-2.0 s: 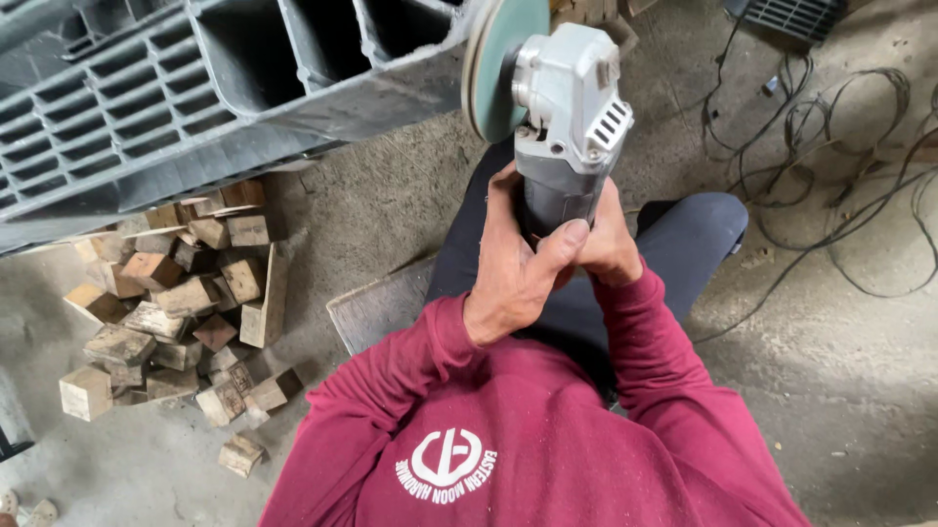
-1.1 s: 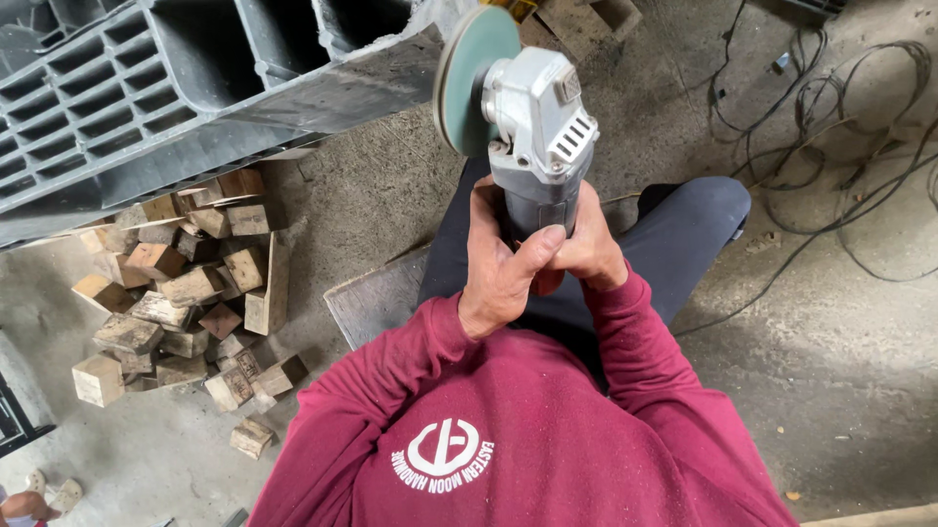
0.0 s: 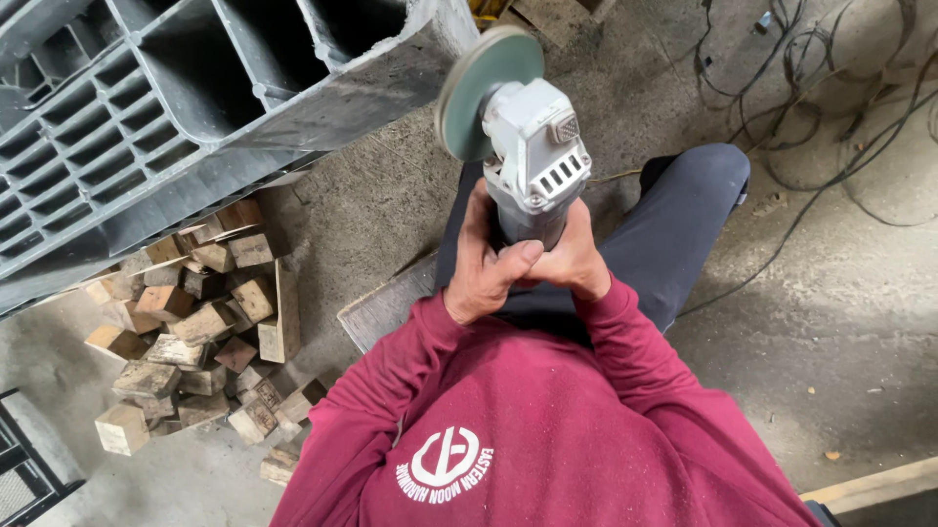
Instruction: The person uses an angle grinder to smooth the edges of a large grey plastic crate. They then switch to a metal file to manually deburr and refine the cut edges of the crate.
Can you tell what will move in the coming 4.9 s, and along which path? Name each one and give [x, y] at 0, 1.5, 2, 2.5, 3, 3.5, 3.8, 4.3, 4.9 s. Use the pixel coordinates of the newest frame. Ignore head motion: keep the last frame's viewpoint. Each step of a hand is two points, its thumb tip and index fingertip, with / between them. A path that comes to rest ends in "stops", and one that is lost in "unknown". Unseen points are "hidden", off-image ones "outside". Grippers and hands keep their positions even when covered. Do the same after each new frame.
angle grinder: [531, 164] [499, 176] [491, 166] [502, 161] [527, 164] [572, 112] [573, 80] [574, 63] [556, 82]
left hand: [535, 249]/[512, 174] [513, 242]/[505, 170] [512, 236]/[498, 162] [515, 232]/[497, 151] [549, 230]/[519, 167] [606, 186]/[563, 150] [611, 155]/[567, 126] [606, 137]/[569, 114] [583, 134]/[555, 116]
right hand: [508, 258]/[516, 180] [495, 243]/[519, 163] [490, 243]/[514, 160] [492, 241]/[508, 154] [518, 245]/[523, 171] [588, 212]/[555, 147] [602, 181]/[559, 123] [612, 162]/[562, 108] [591, 159]/[550, 120]

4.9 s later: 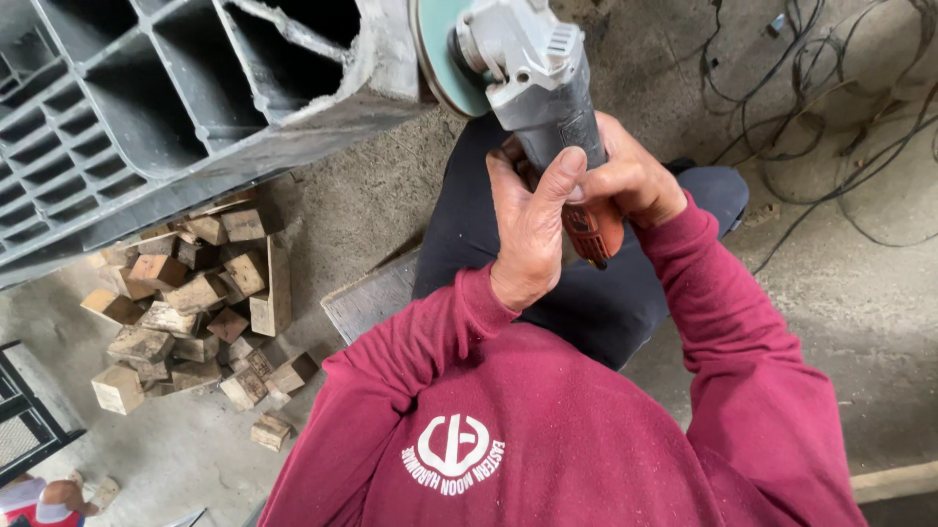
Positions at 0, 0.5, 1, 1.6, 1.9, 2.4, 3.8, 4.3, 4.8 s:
angle grinder: [542, 100] [516, 106] [517, 106] [523, 136] [494, 144] [516, 131] [230, 106] [259, 95] [633, 118]
left hand: [567, 159]/[540, 133] [544, 164]/[521, 141] [542, 165]/[521, 144] [541, 206]/[512, 172] [518, 205]/[492, 175] [538, 200]/[502, 159] [268, 197]/[228, 154] [292, 180]/[253, 124] [574, 249]/[559, 152]
right hand: [575, 185]/[535, 137] [558, 187]/[515, 144] [557, 188]/[510, 141] [540, 231]/[507, 170] [518, 232]/[483, 179] [533, 228]/[500, 161] [286, 221]/[249, 143] [302, 203]/[275, 115] [556, 220]/[571, 155]

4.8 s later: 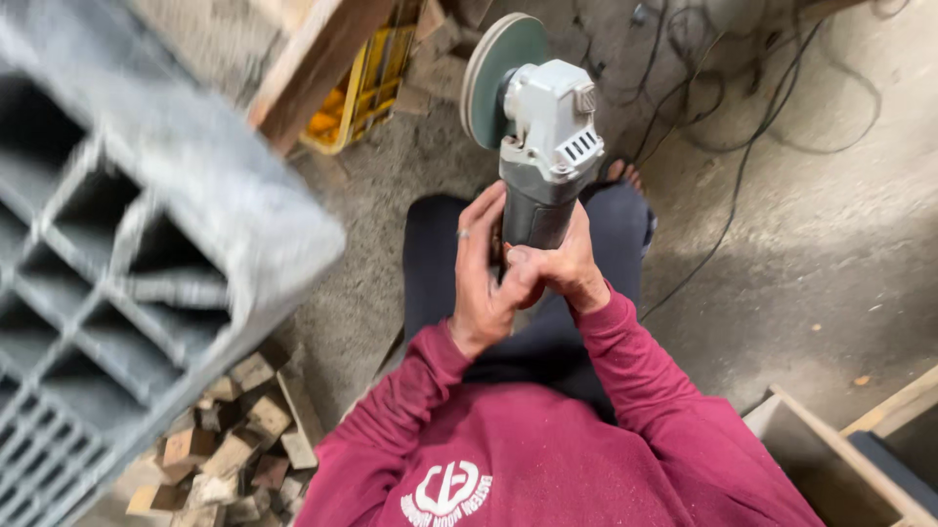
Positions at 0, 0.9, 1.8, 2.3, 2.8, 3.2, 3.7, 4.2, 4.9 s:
angle grinder: [544, 158] [725, 135] [767, 77] [810, 59] [867, 144] outside outside outside outside
left hand: [535, 271]/[498, 202] [616, 255]/[626, 214] [806, 136]/[786, 95] [804, 115]/[805, 81] [854, 185]/[852, 163] outside/[936, 192] outside outside outside
right hand: [517, 252]/[515, 198] [700, 189]/[698, 126] [730, 145]/[772, 88] [747, 111]/[799, 72] [809, 165]/[853, 151] [900, 199]/outside outside outside outside

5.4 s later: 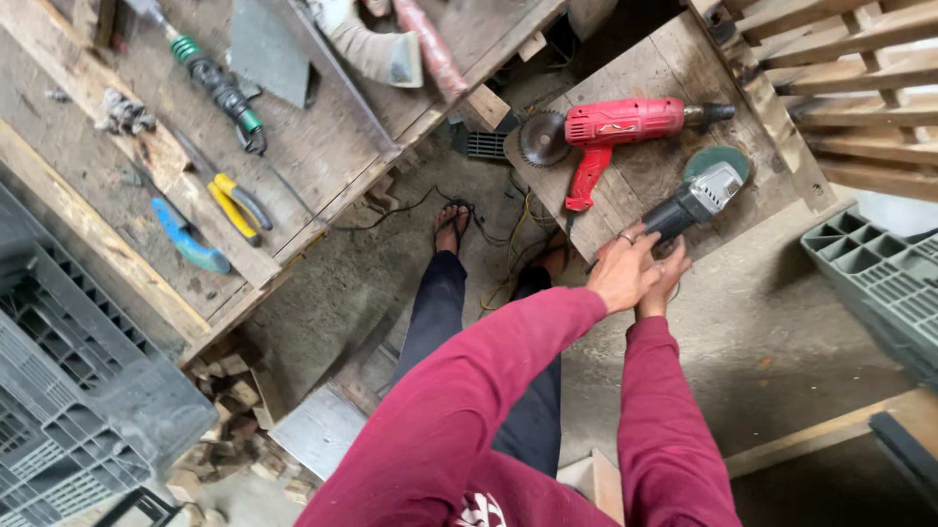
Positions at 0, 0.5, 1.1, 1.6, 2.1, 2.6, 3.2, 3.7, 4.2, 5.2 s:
angle grinder: [680, 211] [450, 166] stops
red-handled metal file: hidden hidden outside outside outside [11, 408] outside outside outside outside
left hand: [663, 269]/[654, 228] [134, 102]/[99, 69] outside outside [139, 22]/[164, 36] [319, 310]/[300, 292] [273, 385]/[283, 377] [204, 411]/[193, 420] [203, 404]/[188, 414] [183, 410]/[202, 379]
right hand: [656, 239]/[682, 226] [230, 144]/[175, 105] [184, 40]/outside [234, 13]/outside [242, 14]/outside [180, 233]/[168, 198] [177, 279]/[153, 266] [108, 331]/[105, 332] [102, 339]/[113, 341] [107, 329]/[115, 351]

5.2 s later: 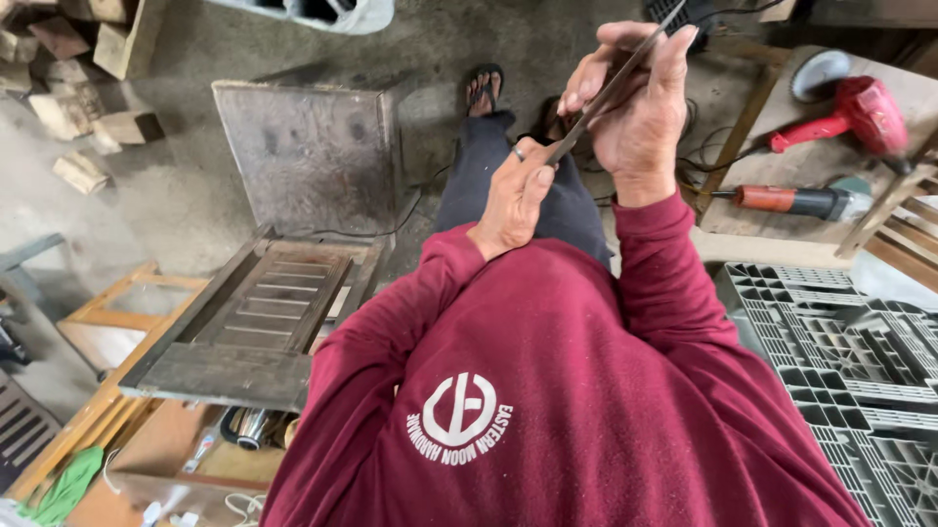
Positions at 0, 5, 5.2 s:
red-handled metal file: [598, 102] [539, 128] [537, 131]
left hand: [549, 169]/[563, 145] outside outside
right hand: [687, 39]/[608, 47] [512, 37]/[521, 62] [514, 34]/[524, 58]

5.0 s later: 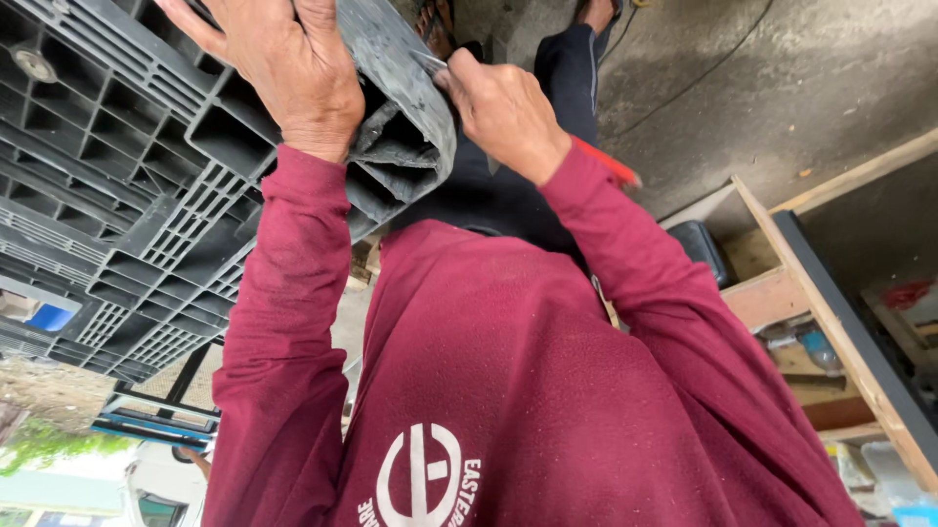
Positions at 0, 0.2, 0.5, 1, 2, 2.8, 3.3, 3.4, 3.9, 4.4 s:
red-handled metal file: [539, 123] [539, 129] [541, 129] [540, 122] [542, 123] [557, 130] [561, 134] [563, 115] stops
left hand: outside outside outside outside outside outside outside outside outside [323, 4]/outside
right hand: [438, 92]/[466, 96] [436, 89]/[464, 92] [433, 86]/[462, 92] [428, 78]/[456, 81] [422, 70]/[451, 71] [456, 90]/[486, 94] [463, 80]/[492, 84] [458, 60]/[486, 67] [460, 59]/[486, 67] [444, 53]/[476, 62]

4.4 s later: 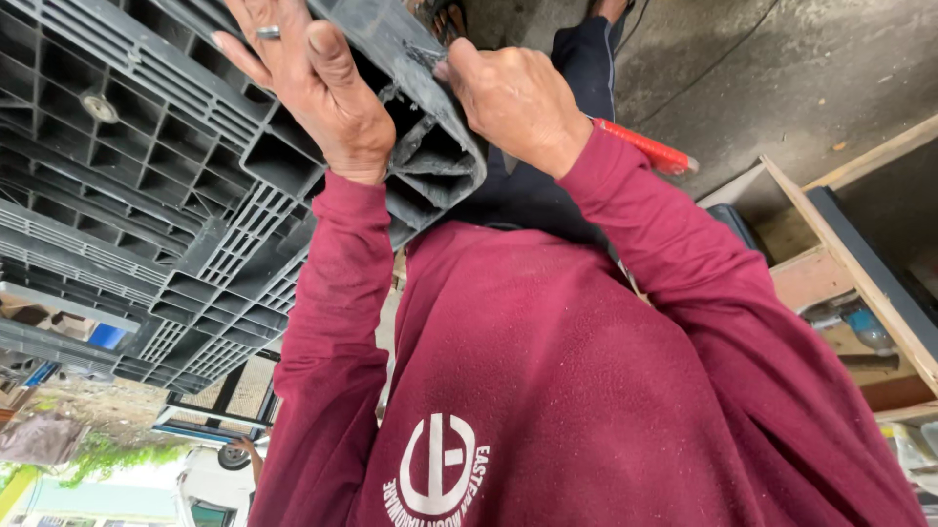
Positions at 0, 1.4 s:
red-handled metal file: [563, 113] [612, 143]
left hand: [327, 50]/outside outside
right hand: [442, 76]/[472, 80] [530, 91]/[547, 97]

